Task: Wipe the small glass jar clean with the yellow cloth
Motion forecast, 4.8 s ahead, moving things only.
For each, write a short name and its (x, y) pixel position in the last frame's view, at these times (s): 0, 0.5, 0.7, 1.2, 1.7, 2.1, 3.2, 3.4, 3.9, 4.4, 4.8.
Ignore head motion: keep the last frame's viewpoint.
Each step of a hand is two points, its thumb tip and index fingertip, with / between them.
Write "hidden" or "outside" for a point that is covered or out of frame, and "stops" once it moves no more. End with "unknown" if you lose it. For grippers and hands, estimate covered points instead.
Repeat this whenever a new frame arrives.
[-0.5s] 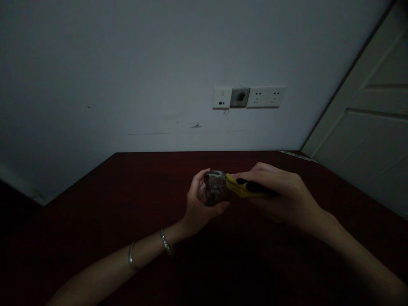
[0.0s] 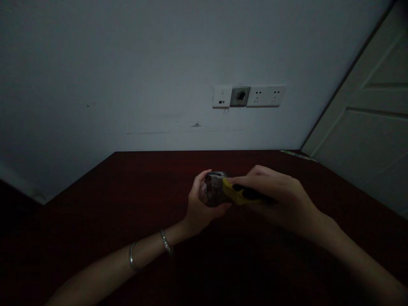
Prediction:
small glass jar: (214, 189) (215, 189) (220, 193) (219, 193) (220, 194) (218, 192) (213, 191) (214, 189) (222, 197) (218, 185) (222, 183)
yellow and black cloth: (241, 193) (241, 191) (242, 189) (241, 192) (244, 189) (242, 193) (244, 192) (242, 202) (254, 179) (242, 185) (243, 182)
left hand: (232, 206)/(211, 172) (236, 208)/(215, 172) (238, 214)/(218, 175) (239, 213)/(218, 175) (239, 216)/(218, 176) (237, 211)/(216, 173) (232, 210)/(212, 172) (232, 207)/(212, 172) (234, 221)/(217, 177) (231, 193)/(220, 174) (232, 192)/(225, 174)
right hand: (242, 196)/(228, 185) (243, 193)/(229, 182) (245, 192)/(230, 179) (242, 195)/(228, 183) (246, 193)/(232, 181) (244, 197)/(231, 185) (245, 197)/(232, 182) (242, 206)/(227, 188) (249, 181)/(242, 170) (227, 216)/(224, 162) (226, 208)/(232, 154)

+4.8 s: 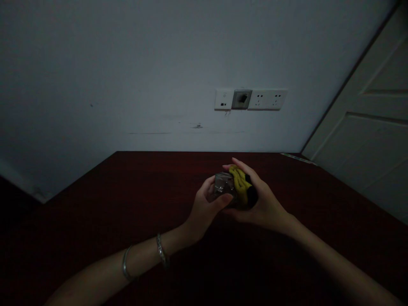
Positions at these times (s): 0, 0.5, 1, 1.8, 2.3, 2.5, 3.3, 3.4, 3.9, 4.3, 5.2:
small glass jar: (223, 187) (224, 191) (223, 192) (219, 195) (219, 194) (218, 188) (220, 192) (220, 192) (221, 193) (221, 190) (217, 188)
yellow and black cloth: (243, 186) (243, 185) (246, 189) (241, 193) (239, 200) (235, 212) (236, 213) (235, 214) (233, 215) (235, 212) (235, 205)
left hand: (232, 196)/(225, 177) (240, 225)/(225, 169) (238, 220)/(222, 172) (236, 220)/(221, 173) (235, 216)/(221, 172) (233, 212)/(218, 170) (235, 214)/(223, 174) (235, 214)/(224, 175) (233, 215)/(226, 178) (233, 211)/(225, 174) (232, 210)/(218, 169)
right hand: (226, 211)/(233, 159) (226, 207)/(230, 159) (240, 187)/(234, 159) (241, 203)/(229, 180) (245, 200)/(226, 189) (242, 206)/(223, 198) (243, 210)/(224, 199) (241, 209)/(222, 200) (239, 207)/(221, 202) (241, 206)/(223, 201) (240, 203)/(223, 192)

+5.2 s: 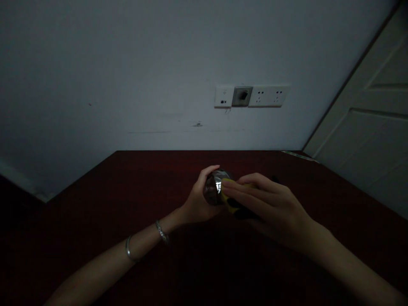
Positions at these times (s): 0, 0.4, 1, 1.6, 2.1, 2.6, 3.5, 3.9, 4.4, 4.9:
small glass jar: (216, 187) (217, 192) (220, 197) (221, 198) (223, 198) (217, 190) (219, 198) (216, 187) stops
yellow and black cloth: (235, 205) (246, 190) (252, 189) (252, 189) (253, 189) (246, 199) (248, 199) (242, 209) stops
left hand: (232, 210)/(218, 168) (231, 225)/(220, 172) (234, 234)/(223, 176) (238, 234)/(221, 175) (239, 232)/(223, 175) (236, 225)/(220, 171) (236, 227)/(224, 174) (233, 221)/(221, 171) (231, 215)/(219, 167) (234, 216)/(220, 170)
right hand: (240, 203)/(223, 192) (244, 195)/(232, 179) (244, 191)/(237, 180) (244, 191)/(238, 178) (246, 196)/(239, 180) (240, 204)/(230, 187) (246, 201)/(233, 188) (246, 207)/(229, 196) (245, 206)/(227, 197) (246, 204)/(226, 196)

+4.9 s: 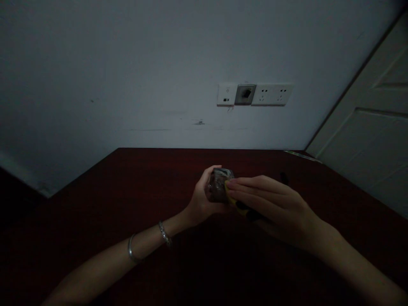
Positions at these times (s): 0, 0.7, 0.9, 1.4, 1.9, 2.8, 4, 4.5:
small glass jar: (218, 184) (218, 185) (219, 191) (219, 190) (219, 186) (217, 185) (218, 185) (221, 192)
yellow and black cloth: (242, 208) (240, 204) (243, 199) (238, 202) (235, 209) (240, 207) (246, 205) (244, 203)
right hand: (247, 203)/(228, 195) (243, 201)/(227, 191) (246, 199)/(230, 186) (243, 202)/(227, 192) (239, 206)/(222, 196) (243, 204)/(227, 194) (245, 207)/(229, 191) (245, 203)/(230, 190)

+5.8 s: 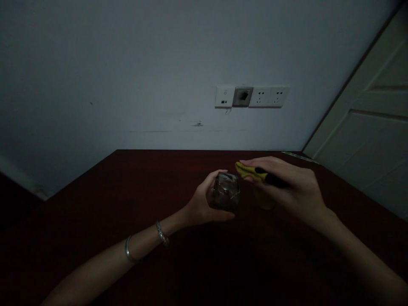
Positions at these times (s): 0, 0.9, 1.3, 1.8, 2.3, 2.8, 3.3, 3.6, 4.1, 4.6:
yellow and black cloth: (258, 178) (243, 182) (244, 183) (244, 190) (243, 183) (249, 185) (249, 186) (251, 186) (250, 187) (250, 192)
left hand: (238, 222)/(229, 174) (238, 202)/(233, 181) (239, 216)/(226, 167) (239, 220)/(227, 172) (239, 220)/(224, 172) (239, 222)/(225, 173) (238, 227)/(224, 174) (238, 223)/(222, 172) (235, 222)/(222, 172) (232, 219)/(219, 171)
right hand: (251, 183)/(243, 167) (232, 206)/(232, 158) (230, 202)/(232, 159) (241, 179)/(232, 157) (239, 178)/(233, 160) (245, 175)/(237, 164) (241, 185)/(236, 169) (245, 187)/(236, 167) (253, 191)/(236, 174) (253, 196)/(234, 182)

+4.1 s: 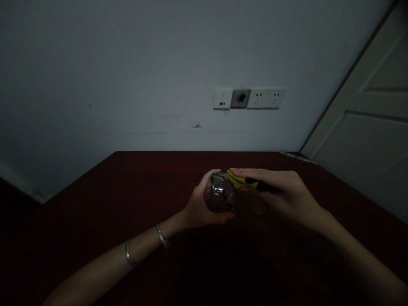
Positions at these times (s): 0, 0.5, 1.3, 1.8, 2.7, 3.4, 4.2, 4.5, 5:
small glass jar: (219, 193) (217, 192) (218, 191) (218, 190) (225, 200) (231, 208) (223, 196) stops
yellow and black cloth: (249, 185) (249, 190) (247, 187) (250, 195) (251, 187) (250, 187) (253, 189) (254, 193) (260, 203)
left hand: (235, 220)/(221, 171) (232, 218)/(218, 171) (231, 217)/(217, 170) (232, 215)/(219, 170) (235, 224)/(224, 175) (239, 232)/(233, 182) (237, 224)/(224, 174) stops
right hand: (251, 189)/(235, 173) (252, 194)/(233, 180) (249, 189)/(233, 179) (250, 197)/(234, 188) (249, 187)/(235, 179) (248, 187)/(233, 179) (251, 192)/(237, 183) (252, 193)/(237, 186) (255, 199)/(238, 195)

